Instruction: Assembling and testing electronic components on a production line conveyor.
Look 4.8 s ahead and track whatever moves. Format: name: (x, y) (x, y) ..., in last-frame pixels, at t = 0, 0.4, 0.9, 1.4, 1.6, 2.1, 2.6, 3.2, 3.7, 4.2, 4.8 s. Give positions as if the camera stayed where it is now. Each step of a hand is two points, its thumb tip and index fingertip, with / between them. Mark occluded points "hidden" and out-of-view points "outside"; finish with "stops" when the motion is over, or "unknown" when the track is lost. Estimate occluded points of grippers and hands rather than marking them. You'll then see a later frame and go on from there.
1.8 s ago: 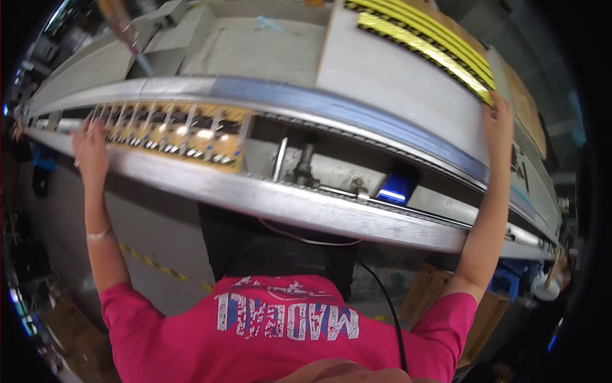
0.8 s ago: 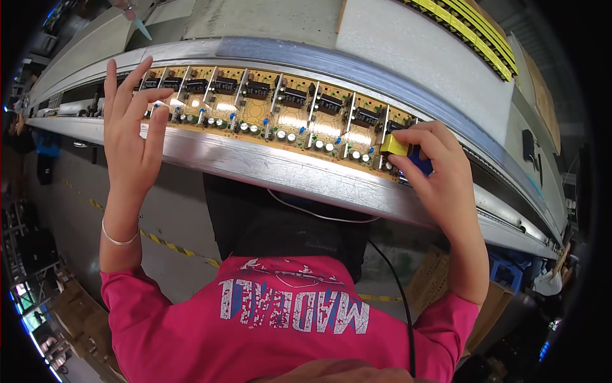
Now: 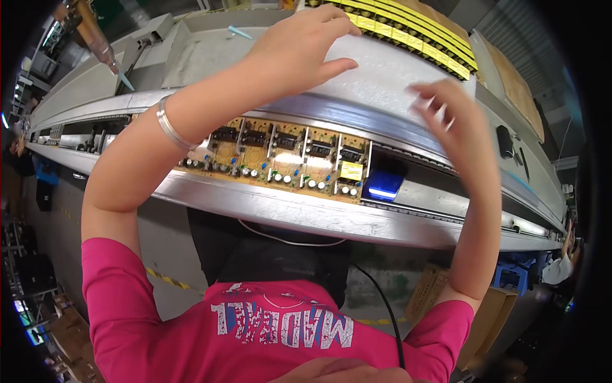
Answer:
yellow transformer: (464, 73) (463, 76) (375, 112) (336, 168) (337, 170) (348, 171) (358, 172) (383, 185) stops
yellow transformer: (350, 19) (325, 15) (319, 14) (301, 162) (307, 165) (318, 166) (329, 168) (352, 177) stops
yellow transformer: hidden hidden hidden hidden hidden (451, 74) (451, 74) (457, 74) (353, 129) (308, 165) (318, 165)
yellow transformer: hidden hidden hidden hidden hidden hidden hidden (356, 23) (324, 75) (278, 156) (292, 158)
left hand: (348, 56)/(344, 44) (325, 22)/(318, 13) (332, 37)/(324, 37) (295, 168)/(301, 155) (302, 169)/(306, 156) (309, 171)/(310, 160) (316, 170)/(318, 160) (354, 38)/(361, 24) (324, 83)/(333, 69) (289, 164)/(290, 152) (296, 162)/(299, 151)
right hand: (418, 111)/(416, 91) (459, 84)/(461, 71) (378, 126)/(381, 101) (345, 181)/(346, 162) (348, 182)/(348, 163) (359, 183)/(359, 166) (369, 184)/(365, 162) (449, 81)/(454, 65) (373, 151)/(369, 119) (334, 180)/(334, 160) (354, 176)/(347, 153)

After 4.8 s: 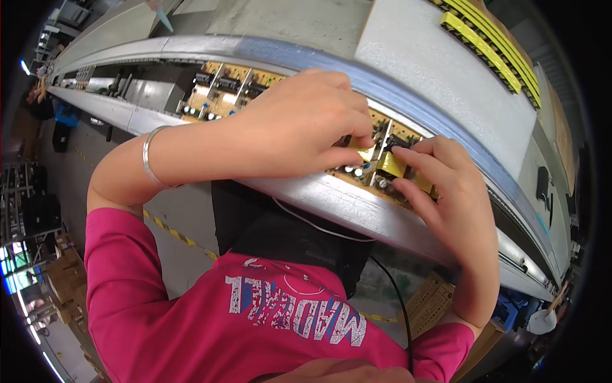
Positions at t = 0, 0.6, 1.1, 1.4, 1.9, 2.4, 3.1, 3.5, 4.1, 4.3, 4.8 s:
yellow transformer: (514, 87) (509, 85) (453, 73) (326, 135) (326, 138) (336, 138) (322, 150) stops
yellow transformer: (448, 20) (450, 25) (397, 13) (287, 117) (293, 126) (307, 129) (276, 135) stops
yellow transformer: hidden hidden hidden (488, 59) (488, 59) (488, 59) (503, 75) (315, 103) (284, 130) (289, 130) (326, 157)
yellow transformer: hidden hidden hidden hidden hidden hidden (482, 50) (482, 50) (482, 50) (482, 50) (492, 63)
left hand: (354, 148)/(359, 136) (443, 30)/(450, 16) (397, 26)/(395, 23) (293, 123)/(301, 104) (302, 135)/(305, 123) (313, 137)/(314, 127) outside outside (345, 1)/(345, 5) (345, 4)/(343, 8) (325, 3)/(321, 9)
right hand: (412, 177)/(410, 150) (500, 88)/(509, 75) (456, 94)/(465, 66) (355, 152)/(356, 132) (357, 158)/(360, 138) (366, 163)/(366, 140) (507, 91)/(513, 78) (359, 131)/(353, 100) (331, 147)/(328, 123) (335, 150)/(331, 126) (484, 74)/(491, 57)

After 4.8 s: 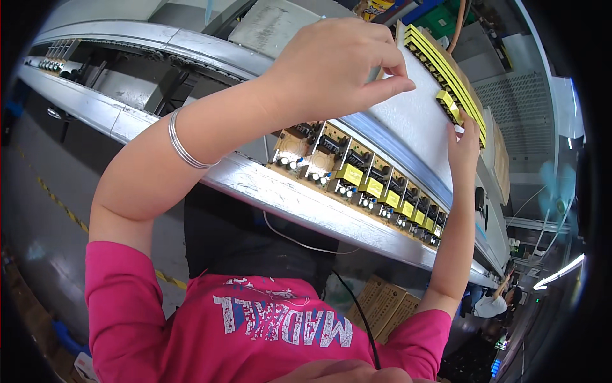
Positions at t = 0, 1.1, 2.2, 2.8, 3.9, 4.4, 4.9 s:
short circuit board panel: (57, 56) (57, 56) (57, 56) (57, 56) (57, 56) (83, 52) (99, 63)
yellow transformer: (460, 119) (342, 164) (384, 193) stops
yellow transformer: (451, 106) (451, 106) (461, 113) (339, 164) (362, 180) stops
left hand: (402, 80)/(387, 74) (405, 88)/(389, 84) (392, 88)/(375, 85) (398, 89)/(377, 87) (85, 16)/(70, 12) (61, 34)/(48, 52) (63, 69)/(61, 51)
right hand: (450, 124)/(459, 113) (351, 177)/(351, 161) (460, 125)/(468, 117) (350, 175)/(350, 155) (358, 225)/(354, 209) (356, 235)/(355, 217) (351, 224)/(352, 207)

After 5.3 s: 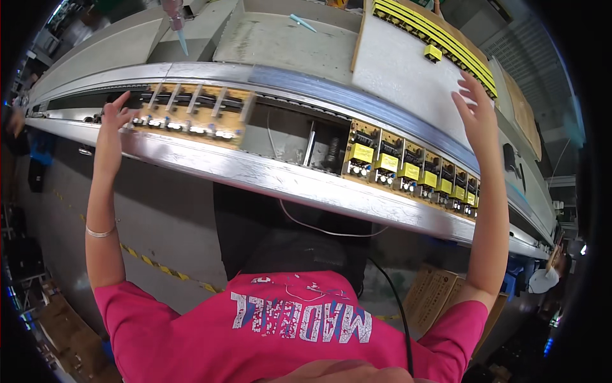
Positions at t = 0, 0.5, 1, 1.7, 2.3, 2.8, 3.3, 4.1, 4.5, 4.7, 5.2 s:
short circuit board panel: (189, 112) (268, 127) (301, 140) stops
yellow transformer: (432, 54) (433, 53) (346, 139) (350, 150) (397, 165) stops
yellow transformer: hidden hidden hidden hidden (398, 24) (358, 97) (351, 149) (376, 158) stops
yellow transformer: hidden hidden hidden hidden hidden hidden hidden (399, 27) (363, 44) (315, 115) (315, 138)
left hand: (108, 104)/(136, 106) (171, 107)/(202, 114) (255, 78)/(255, 49) (349, 39)/(343, 43) (328, 33)/(323, 27) (337, 27)/(327, 37) (341, 34)/(327, 54) (334, 38)/(320, 43) (332, 35)/(322, 42) (341, 36)/(330, 52) (340, 39)/(327, 57)
right hand: (455, 94)/(459, 75) (433, 60)/(438, 47) (359, 150)/(355, 130) (364, 161)/(360, 142) (393, 24)/(395, 10) (363, 107)/(366, 89) (356, 159)/(354, 141) (405, 33)/(408, 19) (389, 62)/(394, 48) (358, 136)/(361, 118) (355, 160)/(352, 142)

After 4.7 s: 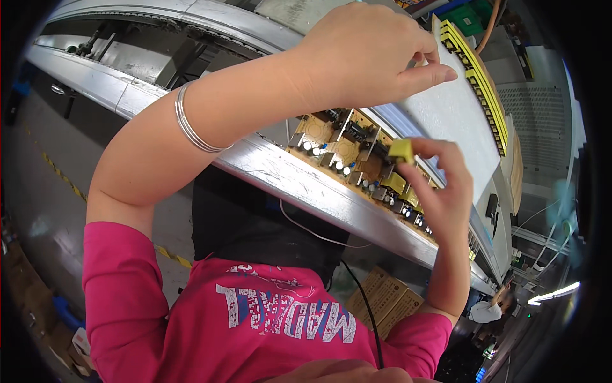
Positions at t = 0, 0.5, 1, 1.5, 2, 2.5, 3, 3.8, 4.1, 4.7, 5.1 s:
yellow transformer: (401, 150) (381, 169) (384, 172) (394, 178) stops
yellow transformer: hidden hidden hidden (485, 98) (463, 93) (381, 167) (371, 158) stops
yellow transformer: hidden hidden hidden hidden hidden hidden hidden (442, 82) (354, 136) (343, 139) (348, 140)
left hand: (447, 70)/(413, 69) (445, 74)/(410, 74) (440, 83)/(404, 83) (423, 78)/(401, 72) (423, 70)/(399, 66) (424, 78)/(397, 73) (419, 72)/(398, 69) unknown
right hand: (402, 167)/(410, 149) (385, 186)/(390, 167) (390, 186)/(391, 166) (478, 91)/(487, 80) (457, 108)/(466, 95) (383, 182)/(388, 162) (401, 175)/(402, 156) (437, 100)/(446, 80) (354, 155)/(362, 133) (351, 158)/(352, 139) (486, 189)/(498, 179)

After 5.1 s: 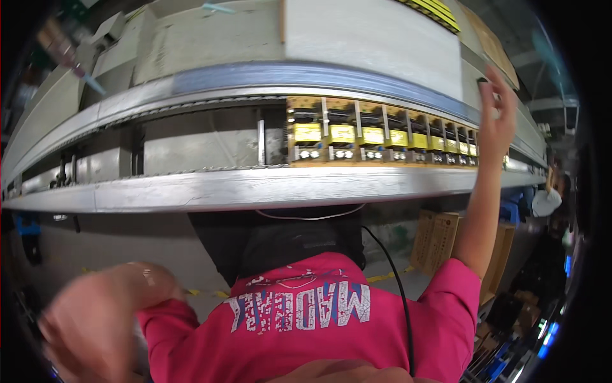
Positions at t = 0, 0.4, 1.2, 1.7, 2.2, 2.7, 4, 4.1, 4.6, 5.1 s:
long circuit board panel: (469, 148) (472, 141) (464, 137) (463, 143) (507, 163) (504, 157) stops
short circuit board panel: (371, 133) (370, 118) (302, 107) (391, 138) (504, 170) (494, 156) stops
glue syringe with blue tip: (65, 55) (65, 55) (216, 16) (473, 96) (517, 147) hidden (506, 148) (506, 147) (509, 122) (504, 144)
right hand: (480, 88)/(487, 71) (498, 155)/(500, 152) (502, 145)/(497, 145) (502, 153)/(494, 151) (511, 157)/(496, 154) (510, 145)/(495, 147) (524, 143)/(510, 140) stops

